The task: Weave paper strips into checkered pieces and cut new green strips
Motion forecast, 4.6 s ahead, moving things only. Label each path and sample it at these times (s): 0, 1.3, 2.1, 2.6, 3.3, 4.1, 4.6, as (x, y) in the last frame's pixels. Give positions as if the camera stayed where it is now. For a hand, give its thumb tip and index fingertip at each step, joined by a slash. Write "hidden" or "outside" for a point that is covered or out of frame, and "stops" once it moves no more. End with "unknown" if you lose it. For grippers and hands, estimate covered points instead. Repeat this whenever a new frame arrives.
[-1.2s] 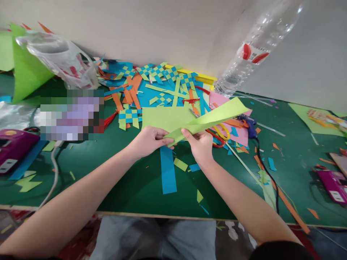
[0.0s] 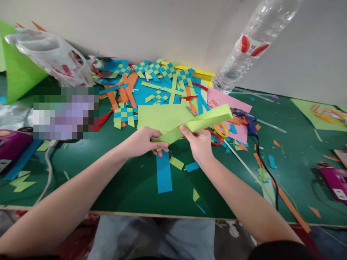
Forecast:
folded green paper strip: (192, 126) (174, 120) (149, 115) (143, 113) (144, 112) (143, 114) (132, 111)
left hand: (169, 148)/(158, 149) (149, 115)/(143, 120) (138, 103)/(135, 115) (169, 132)/(165, 141) (170, 135)/(163, 145) (171, 135)/(166, 144) (152, 116)/(151, 131)
right hand: (181, 127)/(182, 132) (202, 114)/(203, 127) (176, 133)/(181, 142) (173, 135)/(178, 143) (167, 147)/(168, 142) (167, 142)/(168, 143) (176, 133)/(178, 135)

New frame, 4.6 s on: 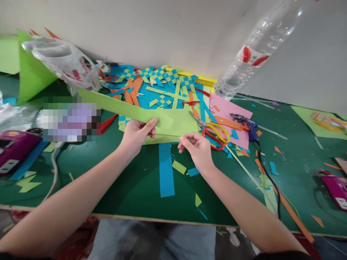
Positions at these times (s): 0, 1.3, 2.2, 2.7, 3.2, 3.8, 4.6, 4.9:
folded green paper strip: (139, 116) (194, 128) (213, 144) (206, 138) (185, 125) (169, 133) (157, 146) (153, 145)
left hand: (156, 120)/(155, 135) (171, 132)/(167, 134) (176, 143)/(169, 147) (177, 148)/(174, 151) (164, 131)/(158, 138) (124, 104)/(128, 101) (171, 151)/(179, 141) (173, 149)/(181, 140)
right hand: (180, 138)/(181, 140) (184, 135)/(185, 141) (178, 139)/(184, 149) (180, 138)/(186, 150) (210, 117)/(209, 131) (191, 128)/(194, 126) (209, 127)/(209, 123) (207, 134)/(213, 128)

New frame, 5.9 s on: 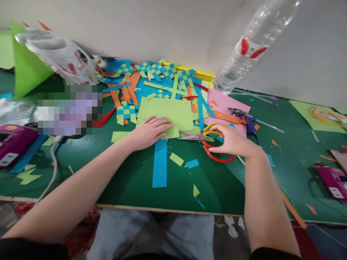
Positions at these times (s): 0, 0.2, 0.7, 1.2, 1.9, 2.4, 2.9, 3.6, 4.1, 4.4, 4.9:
folded green paper strip: (145, 135) (146, 135) (146, 135) (145, 135) (146, 136) (146, 136) (146, 136) (156, 137) (160, 134) (160, 134) (165, 137)
red and yellow scissors: (206, 139) (203, 138) (206, 137) (201, 138) (197, 138) (196, 141) (193, 141) (200, 140) (212, 132) (210, 134) (197, 140)
left hand: (166, 133)/(174, 126) (166, 132)/(175, 127) (166, 132)/(175, 127) (165, 132)/(174, 130) (158, 131)/(174, 131) (159, 131)/(174, 131) (158, 131)/(174, 131) (165, 136)/(171, 123) (166, 132)/(169, 121) (166, 132)/(168, 121) (170, 135)/(175, 126)
right hand: (209, 149)/(207, 133) (208, 148)/(204, 133) (211, 146)/(208, 132) (206, 147)/(202, 134) (204, 146)/(199, 134) (202, 148)/(198, 135) (198, 150)/(193, 137) (207, 148)/(202, 135) (216, 141)/(215, 129) (215, 143)/(213, 130) (204, 148)/(200, 136)

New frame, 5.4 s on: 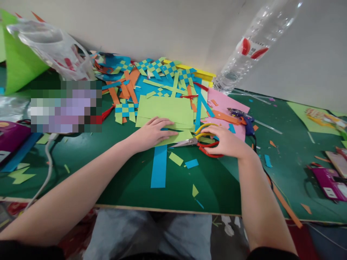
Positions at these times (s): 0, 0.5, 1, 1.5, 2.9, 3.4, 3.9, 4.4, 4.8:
red and yellow scissors: (198, 141) (195, 144) (204, 132) (213, 134) (215, 139) (216, 138) (214, 139) (198, 142) (189, 144)
left hand: (168, 136)/(177, 134) (168, 136)/(177, 134) (165, 129)/(173, 124) (172, 141)/(175, 129) (171, 137)/(174, 128) (171, 137)/(174, 128) (171, 136)/(174, 129) (169, 134)/(174, 131) (168, 134)/(175, 131)
right hand: (206, 149)/(199, 135) (204, 149)/(197, 138) (210, 140)/(208, 127) (217, 144)/(215, 130) (221, 148)/(218, 133) (223, 147)/(220, 134) (220, 148)/(216, 134) (205, 150)/(200, 137) (197, 152)/(192, 138)

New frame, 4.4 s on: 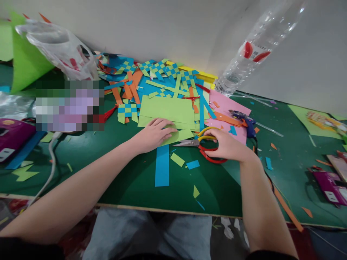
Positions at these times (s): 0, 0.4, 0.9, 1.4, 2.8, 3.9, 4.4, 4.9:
folded green paper strip: (166, 139) (166, 139) (167, 139) (166, 140) (165, 135) (166, 130) stops
red and yellow scissors: (199, 143) (190, 145) (197, 144) (187, 144) (208, 132) (204, 135) stops
left hand: (171, 134)/(176, 132) (170, 135)/(176, 132) (170, 135)/(176, 132) (170, 135)/(176, 128) (166, 129)/(167, 118) (162, 125)/(162, 116) stops
right hand: (206, 151)/(201, 138) (198, 153)/(194, 139) (206, 152)/(198, 139) (194, 153)/(190, 138) (211, 144)/(212, 131) (207, 145)/(208, 134) stops

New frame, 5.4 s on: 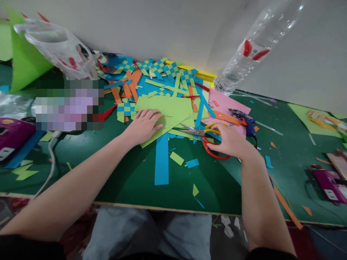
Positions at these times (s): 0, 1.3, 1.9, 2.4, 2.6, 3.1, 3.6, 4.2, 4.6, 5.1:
folded green paper strip: (165, 129) (165, 128) (168, 131) (168, 140) stops
red and yellow scissors: (204, 134) (199, 134) (193, 139) (189, 145) (187, 145) (189, 144) (182, 145) (178, 148) (175, 148) (172, 150)
left hand: (161, 124)/(162, 115) (162, 124)/(163, 115) (167, 129)/(167, 115) (170, 135)/(172, 120) stops
right hand: (207, 143)/(208, 132) (203, 143)/(205, 132) (198, 148)/(197, 136) (196, 153)/(192, 139) (194, 153)/(191, 138) (198, 151)/(192, 139) (189, 152)/(186, 140) (184, 155)/(182, 144) (182, 157)/(180, 143) (179, 159)/(177, 144)

